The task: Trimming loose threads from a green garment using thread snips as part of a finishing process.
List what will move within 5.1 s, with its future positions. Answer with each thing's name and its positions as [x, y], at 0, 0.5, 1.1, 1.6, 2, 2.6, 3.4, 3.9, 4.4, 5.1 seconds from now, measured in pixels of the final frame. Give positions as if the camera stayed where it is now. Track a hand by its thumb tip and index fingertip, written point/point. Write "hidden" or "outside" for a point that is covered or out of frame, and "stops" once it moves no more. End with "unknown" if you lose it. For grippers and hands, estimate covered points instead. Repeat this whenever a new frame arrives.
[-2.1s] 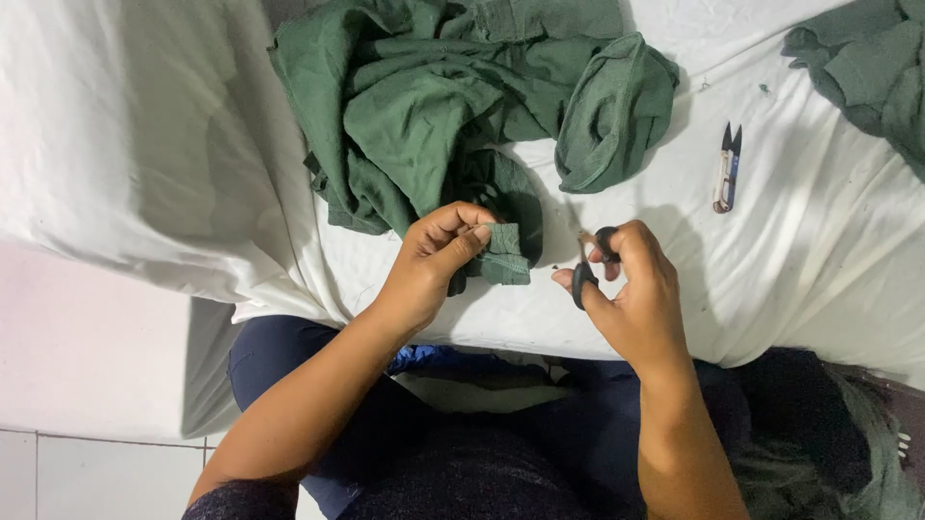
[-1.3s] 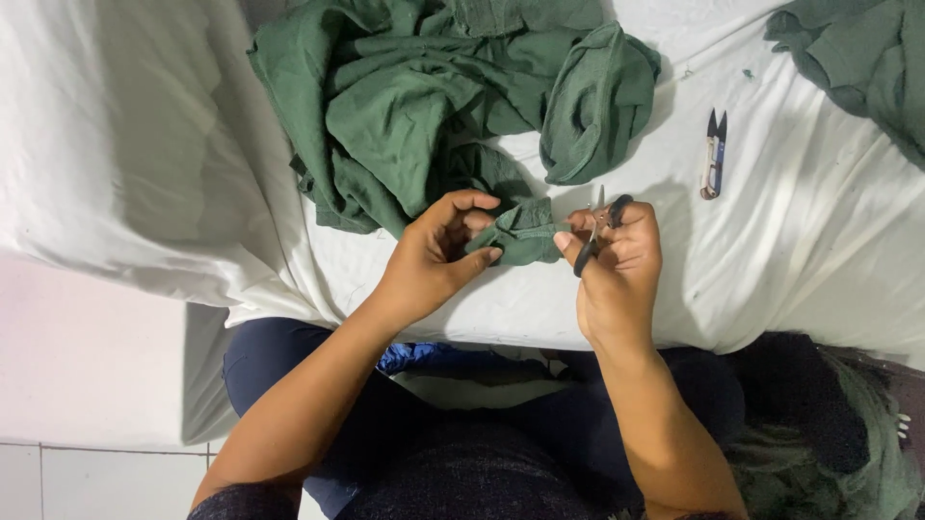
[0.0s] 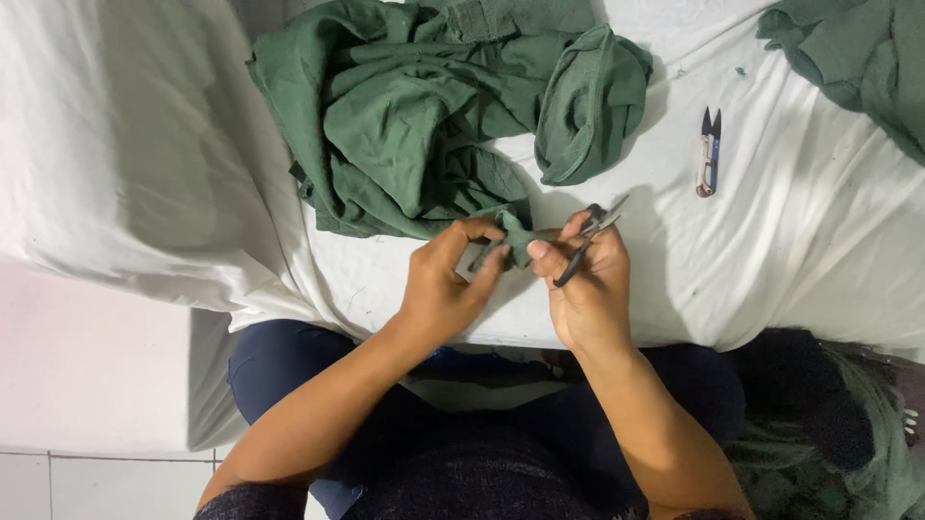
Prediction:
green shirt: [437, 111] [435, 111] [434, 113] [435, 111] [436, 114] [439, 114] [443, 127] [444, 128] stops
black-handled scissors: [593, 235] [620, 230] [648, 225] [661, 223] [648, 227] [631, 257] [621, 268] [585, 268] [610, 260] [677, 243]
left hand: [506, 250]/[500, 236] [460, 210]/[476, 213] [476, 242]/[481, 202] [462, 209]/[467, 215] [460, 208]/[469, 212] [462, 272]/[470, 250] [469, 269]/[443, 271] [475, 271]/[453, 266] [541, 323]/[545, 296] [455, 243]/[441, 214]
right hand: [536, 241]/[569, 228] [562, 230]/[597, 220] [582, 219]/[622, 216] [594, 212]/[635, 214] [596, 208]/[642, 217] [564, 249]/[615, 238] [556, 268]/[603, 259] [539, 275]/[582, 263] [559, 256]/[600, 250] [609, 247]/[659, 232]

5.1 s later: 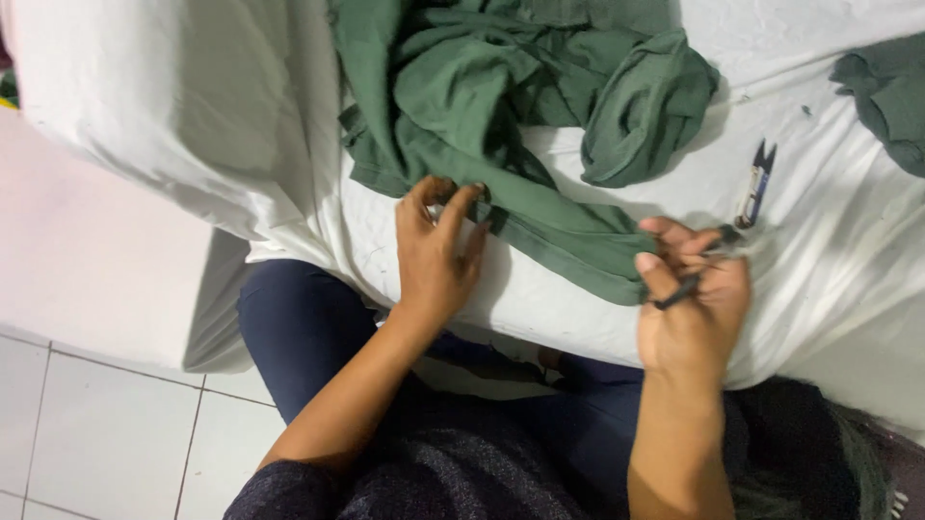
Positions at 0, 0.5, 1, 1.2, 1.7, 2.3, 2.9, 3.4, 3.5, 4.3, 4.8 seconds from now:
green shirt: [499, 108] [529, 118] [547, 119] [538, 115] [520, 114] [555, 138] [545, 117] [537, 128] [537, 132] [533, 136] [543, 131]
black-handled scissors: [704, 263] [801, 263] [869, 285] [799, 267] [663, 272] [849, 281] [640, 239] [619, 227] [578, 236] [516, 219] [610, 225]
left hand: [480, 221]/[474, 187] [497, 201]/[491, 147] [438, 114]/[462, 106] [499, 153]/[455, 194] [543, 218]/[538, 213] [389, 135]/[400, 85] [437, 200]/[439, 170] [445, 166]/[451, 172] [458, 171]/[462, 178] [457, 158]/[495, 149] [506, 262]/[532, 232]
right hand: [634, 254]/[688, 249] [715, 251]/[772, 251] [777, 257]/[833, 272] [730, 252]/[786, 255] [603, 265]/[656, 259] [760, 273]/[809, 276] [595, 237]/[631, 224] [584, 213]/[622, 210] [519, 224]/[579, 213] [467, 209]/[492, 204] [551, 244]/[581, 223]

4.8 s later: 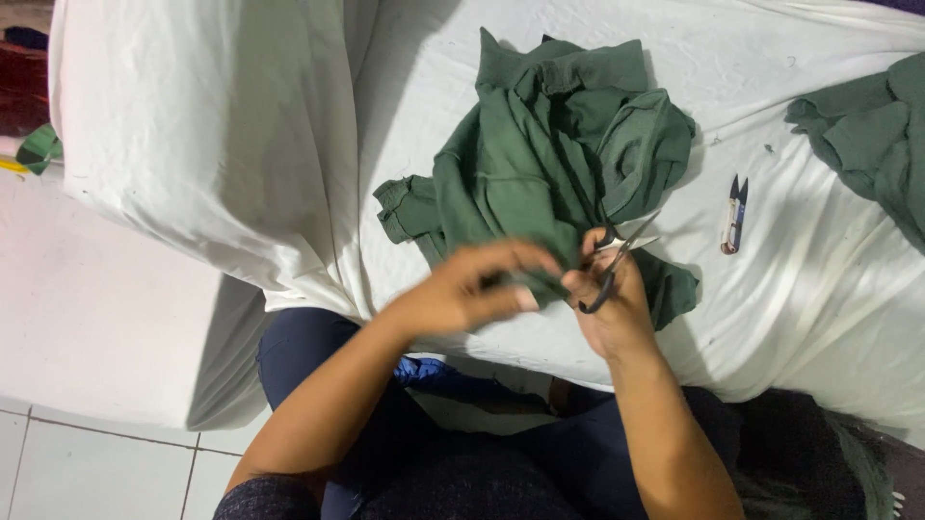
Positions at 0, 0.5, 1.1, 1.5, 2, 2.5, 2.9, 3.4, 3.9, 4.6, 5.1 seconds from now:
green shirt: [549, 176] [577, 190] [572, 201] [573, 212] [557, 208] [559, 202] [569, 203] [580, 207] [589, 212] [570, 210] [579, 193]
black-handled scissors: [617, 257] [721, 242] [716, 246] [703, 221] [612, 161] [582, 226] [603, 226] [657, 222] [694, 222] [676, 187] [568, 245]
left hand: [537, 298]/[557, 269] [489, 216]/[486, 192] [472, 215]/[470, 194] [505, 282]/[515, 256] [509, 305]/[519, 286] [536, 311]/[547, 282] [459, 190]/[461, 184] [394, 166]/[377, 165] [448, 212]/[436, 159] [443, 230]/[438, 213] [454, 249]/[450, 232]
right hand: [565, 278]/[589, 257] [648, 252]/[685, 243] [684, 267]/[706, 247] [676, 222]/[726, 207] [578, 144]/[632, 129] [567, 235]/[610, 212] [578, 232]/[624, 219] [619, 215]/[661, 218] [641, 209]/[670, 217] [630, 169]/[691, 159] [511, 229]/[558, 228]

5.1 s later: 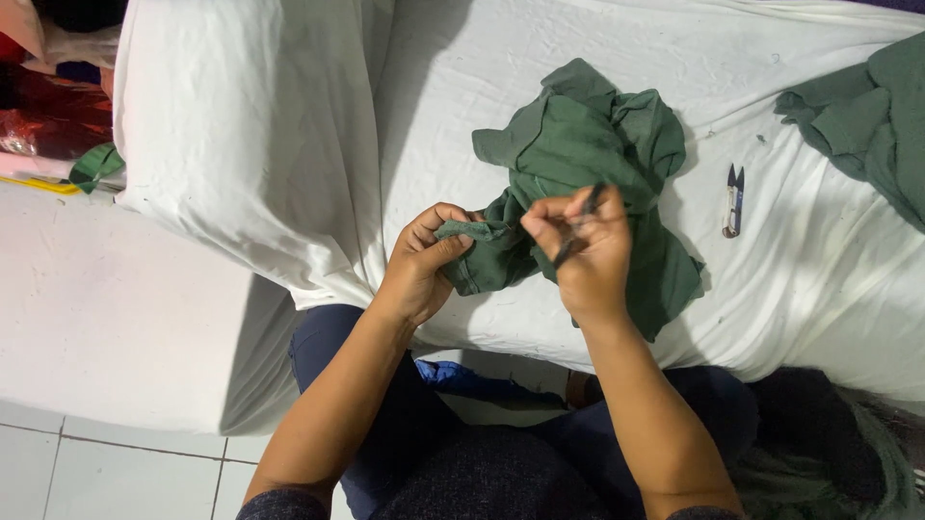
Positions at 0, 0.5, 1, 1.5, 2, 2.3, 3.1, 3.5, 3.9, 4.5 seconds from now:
green shirt: [585, 181] [587, 182] [582, 187] [617, 191] [575, 210] [565, 198] [577, 198] [575, 194] [589, 211] [555, 193]
black-handled scissors: [578, 227] [556, 239] [618, 276] [919, 140] [761, 113] [554, 298] [788, 219] [645, 314] [728, 295] [693, 158]
left hand: [473, 239]/[468, 223] [478, 241]/[473, 225] [440, 235]/[437, 220] [213, 164]/[216, 163] [357, 138]/[379, 120] [364, 117]/[377, 92] [487, 300]/[514, 258] [497, 300]/[497, 264] [490, 234]/[488, 232] [499, 114]/[504, 105]
right hand: [525, 216]/[568, 212] [510, 232]/[553, 218] [567, 263]/[624, 246] [847, 113]/[902, 131] [717, 121]/[771, 122] [568, 312]/[569, 273] [757, 195]/[806, 209] [601, 319]/[634, 286] [671, 273]/[727, 270] [639, 157]/[713, 154]

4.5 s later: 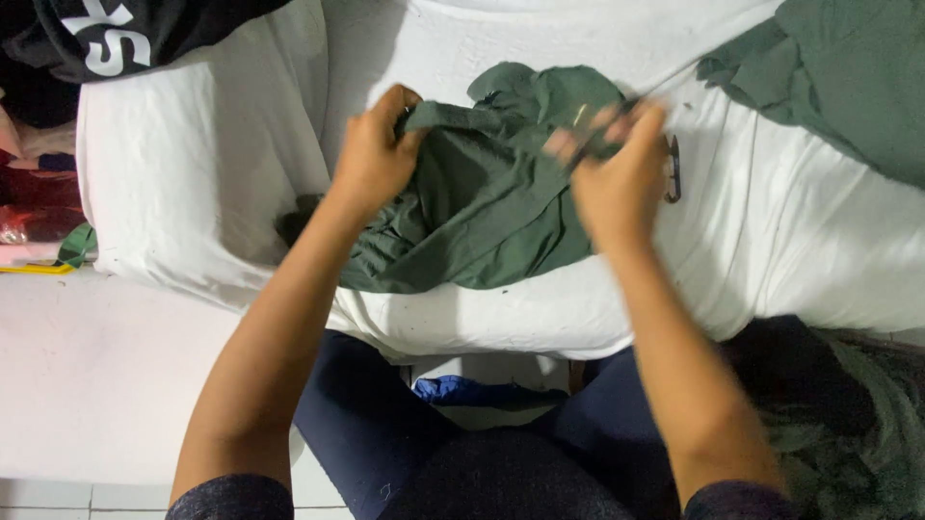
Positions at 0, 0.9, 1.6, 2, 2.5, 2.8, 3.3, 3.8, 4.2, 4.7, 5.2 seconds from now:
green shirt: [484, 188] [468, 178] [541, 213] [513, 212] [528, 133] [515, 191] [499, 185] [499, 188] [527, 134] [499, 187] [494, 183]
black-handled scissors: [600, 133] [779, 209] [778, 201] [575, 207] outside [606, 140] [647, 94] [558, 161] [715, 21] [522, 149] [628, 122]
left hand: [418, 128]/[419, 118] [340, 32]/[328, 2] [427, 203]/[438, 182] [431, 171]/[448, 149] [364, 62]/[332, 9] [441, 160]/[444, 132] [438, 266]/[437, 221] [443, 170]/[452, 158] [438, 14]/[450, 31] [481, 183]/[459, 152] [399, 205]/[401, 199]
right hand: [554, 142]/[615, 125] [729, 194]/[777, 180] [692, 194]/[732, 179] [573, 227]/[588, 195] [803, 47]/outside [561, 145]/[614, 116] [609, 99]/[648, 96] [547, 173]/[569, 155] outside/[729, 1] [519, 169]/[544, 145] [601, 110]/[620, 107]

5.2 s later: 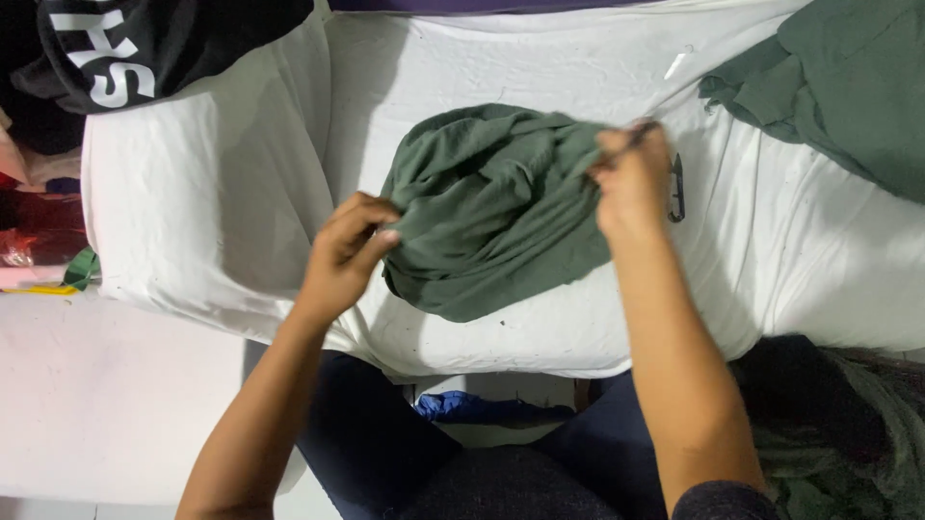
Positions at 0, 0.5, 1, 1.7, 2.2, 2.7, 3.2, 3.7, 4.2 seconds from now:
green shirt: [494, 205] [501, 211] [492, 119] [493, 188] [489, 190] [506, 191] stops
black-handled scissors: [629, 142] [535, 184] outside [574, 209] [635, 202] [664, 197] [647, 142] [517, 239] [640, 176]
left hand: [399, 229]/[400, 223] [456, 207]/[432, 192] outside [451, 219]/[446, 214] [476, 229]/[443, 215] [387, 186]/[381, 194] [406, 187]/[411, 195] [392, 205]/[401, 188] [442, 162]/[442, 164]
right hand: [601, 130]/[621, 127] [501, 211]/[553, 190] outside [556, 225]/[587, 205] [591, 207]/[613, 204] [624, 190]/[664, 184] [612, 158]/[659, 148] [520, 250]/[537, 224] [615, 171]/[667, 167]

